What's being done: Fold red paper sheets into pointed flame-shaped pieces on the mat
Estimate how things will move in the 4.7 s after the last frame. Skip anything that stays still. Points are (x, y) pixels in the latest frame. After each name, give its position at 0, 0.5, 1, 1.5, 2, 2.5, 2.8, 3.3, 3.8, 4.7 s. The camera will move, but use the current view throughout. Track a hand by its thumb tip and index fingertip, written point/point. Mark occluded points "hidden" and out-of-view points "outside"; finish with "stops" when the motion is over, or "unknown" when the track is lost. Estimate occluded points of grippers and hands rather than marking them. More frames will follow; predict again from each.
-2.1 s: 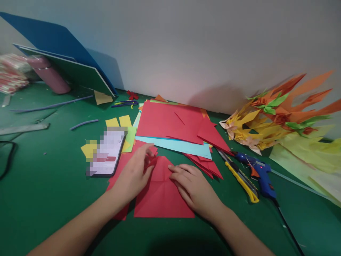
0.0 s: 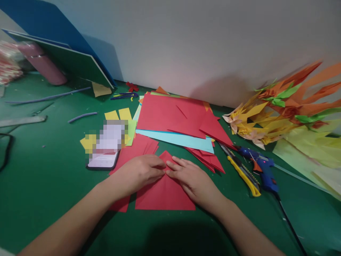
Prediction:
creased square red paper sheet: (165, 183) (165, 183) (165, 183) (165, 183) (164, 183) (164, 183) (163, 182) (164, 186) (166, 191) (166, 191)
left hand: (162, 173)/(167, 182) (164, 173)/(167, 180) (162, 167)/(164, 173) (161, 169)/(162, 165) (159, 168)/(159, 169) (149, 169)/(141, 180) (148, 170)/(140, 183) (162, 169)/(164, 175) (161, 169)/(164, 172) (163, 171)/(168, 169)
right hand: (178, 176)/(164, 173) (178, 176)/(164, 172) (178, 177)/(162, 173) (177, 177)/(161, 173) (178, 177)/(162, 173) (178, 177)/(162, 174) (178, 177)/(162, 174) (172, 177)/(164, 163) (184, 164)/(179, 156) (182, 168)/(175, 170)

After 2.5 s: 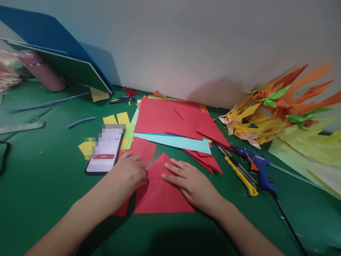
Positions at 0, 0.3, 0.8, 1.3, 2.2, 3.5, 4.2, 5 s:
creased square red paper sheet: (163, 186) (162, 185) (163, 189) (165, 194) stops
left hand: (148, 172)/(140, 184) (147, 173)/(139, 187) (161, 172)/(163, 178) (160, 172)/(163, 175) (162, 174)/(167, 172) (155, 176)/(169, 167) stops
right hand: (177, 180)/(161, 177) (177, 180)/(161, 177) (171, 180)/(163, 166) (182, 166)/(177, 159) (181, 170)/(174, 172) (180, 173)/(172, 172) (182, 174)/(172, 173) (178, 178)/(167, 174)

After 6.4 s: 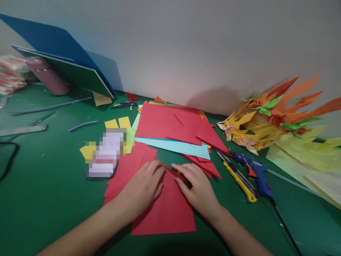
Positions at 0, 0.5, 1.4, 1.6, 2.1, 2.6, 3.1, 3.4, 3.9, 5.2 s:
left hand: (159, 179)/(166, 173) (159, 179)/(166, 179) (160, 191)/(164, 168) (158, 179)/(164, 168) (151, 169)/(153, 158) (152, 170)/(151, 166) (151, 171)/(156, 175) (152, 173)/(154, 179) (150, 175)/(157, 180) (150, 176)/(158, 182)
right hand: (178, 175)/(170, 167) (168, 189)/(165, 182) (173, 181)/(168, 184) (175, 181)/(167, 182) (181, 188)/(169, 184) (179, 190)/(162, 180) (184, 188)/(165, 179) stops

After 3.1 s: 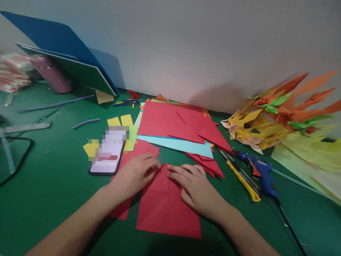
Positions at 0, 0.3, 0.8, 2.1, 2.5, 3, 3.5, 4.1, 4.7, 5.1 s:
left hand: (153, 169)/(158, 173) (154, 170)/(156, 177) (152, 172)/(159, 178) (152, 174)/(160, 179) (150, 178)/(161, 182) (154, 175)/(160, 182) unknown
right hand: (186, 186)/(167, 177) (186, 187)/(167, 177) (186, 186)/(166, 177) (186, 186)/(166, 177) (186, 185)/(166, 177) (185, 185)/(166, 176) (185, 186)/(166, 176) (184, 186)/(166, 176) (184, 184)/(168, 165) (184, 181)/(171, 167)

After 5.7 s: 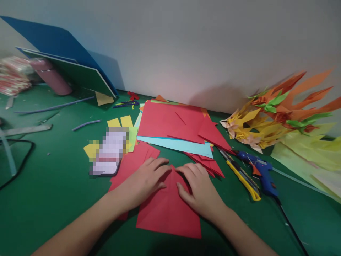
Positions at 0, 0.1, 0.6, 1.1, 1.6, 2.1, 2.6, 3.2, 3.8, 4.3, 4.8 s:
creased square red paper sheet: (169, 198) (169, 199) (169, 199) (171, 206) (173, 185) (171, 173) (167, 173) (165, 177) (165, 178) (165, 182) (163, 184)
left hand: (163, 181)/(172, 171) (163, 181)/(169, 174) (163, 181)/(174, 174) (164, 177)/(165, 180) (153, 166)/(160, 168) (167, 195)/(172, 182) (165, 191)/(165, 194) (173, 205)/(165, 204) (168, 199)/(165, 209) (170, 204)/(178, 206) (168, 207)/(173, 185)
right hand: (180, 180)/(175, 172) (179, 180)/(173, 174) (178, 179)/(174, 174) (177, 178)/(173, 176) (164, 217)/(165, 175) (184, 180)/(173, 182) (185, 179)/(175, 184) (184, 183)/(175, 188) (179, 176)/(175, 172) (184, 172)/(175, 162) (184, 171)/(180, 157)

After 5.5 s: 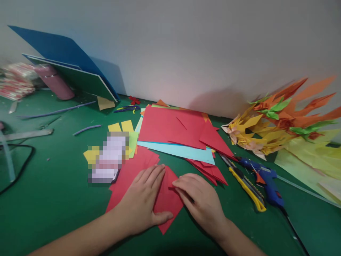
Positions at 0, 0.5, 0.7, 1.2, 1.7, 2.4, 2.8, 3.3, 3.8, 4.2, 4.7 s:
left hand: (169, 213)/(167, 172) (170, 213)/(169, 175) (171, 214)/(169, 173) (171, 213)/(170, 172) (172, 214)/(170, 173) (172, 214)/(170, 174) (172, 215)/(169, 174) (172, 214)/(169, 174) (172, 214)/(169, 175) (173, 214)/(170, 176) (173, 216)/(173, 177)
right hand: (180, 188)/(171, 185) (178, 196)/(168, 192) (178, 194)/(168, 190) (177, 194)/(169, 191) (176, 195)/(168, 192) (176, 196)/(168, 193) (176, 196)/(169, 194) (176, 195)/(169, 195) (175, 196)/(168, 194) (176, 196)/(168, 194) (171, 196)/(168, 198)

